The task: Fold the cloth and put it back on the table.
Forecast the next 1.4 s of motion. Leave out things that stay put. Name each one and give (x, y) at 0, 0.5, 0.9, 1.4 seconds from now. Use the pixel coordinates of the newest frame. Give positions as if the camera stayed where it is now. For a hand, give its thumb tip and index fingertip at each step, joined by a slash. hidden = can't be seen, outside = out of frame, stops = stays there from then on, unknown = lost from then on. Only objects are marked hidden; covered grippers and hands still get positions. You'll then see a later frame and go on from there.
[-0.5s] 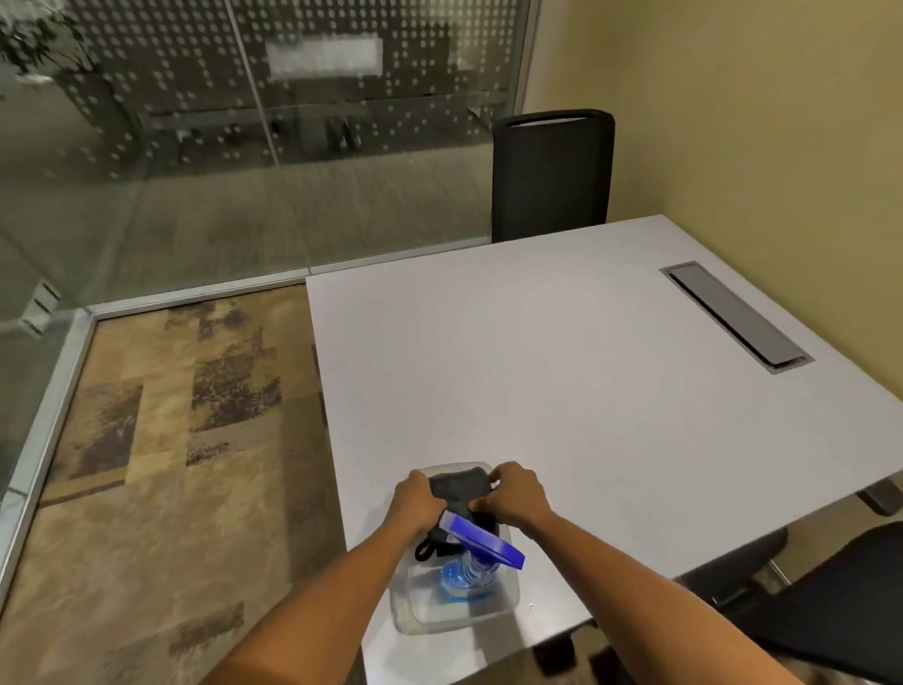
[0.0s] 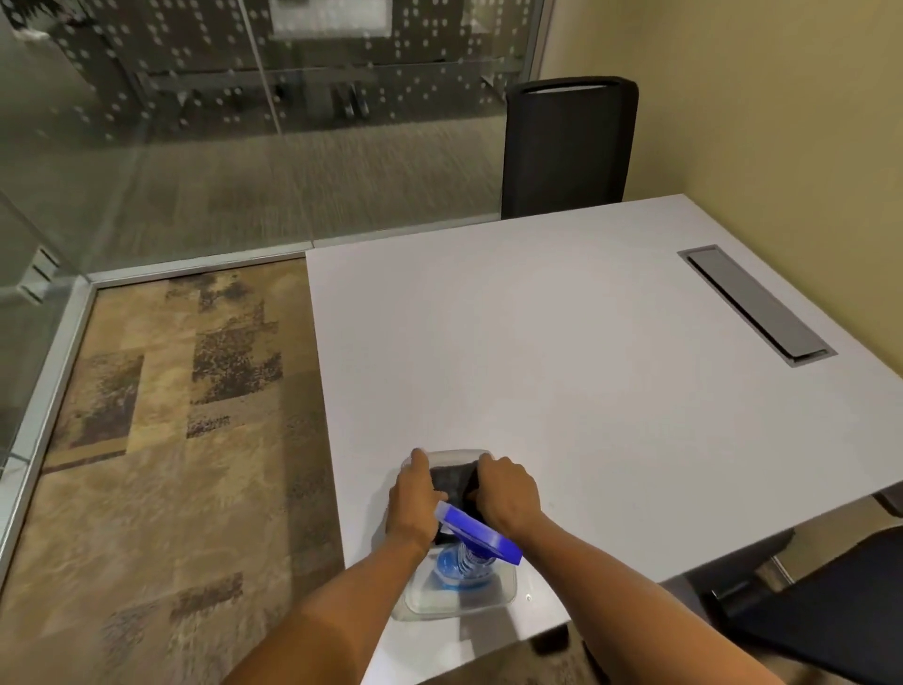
left hand: (433, 465)/(433, 474) (447, 493)/(432, 466) (447, 489)/(425, 477) (442, 509)/(434, 480)
right hand: (480, 484)/(484, 478) (478, 509)/(477, 478) (472, 512)/(466, 472) (483, 502)/(467, 471)

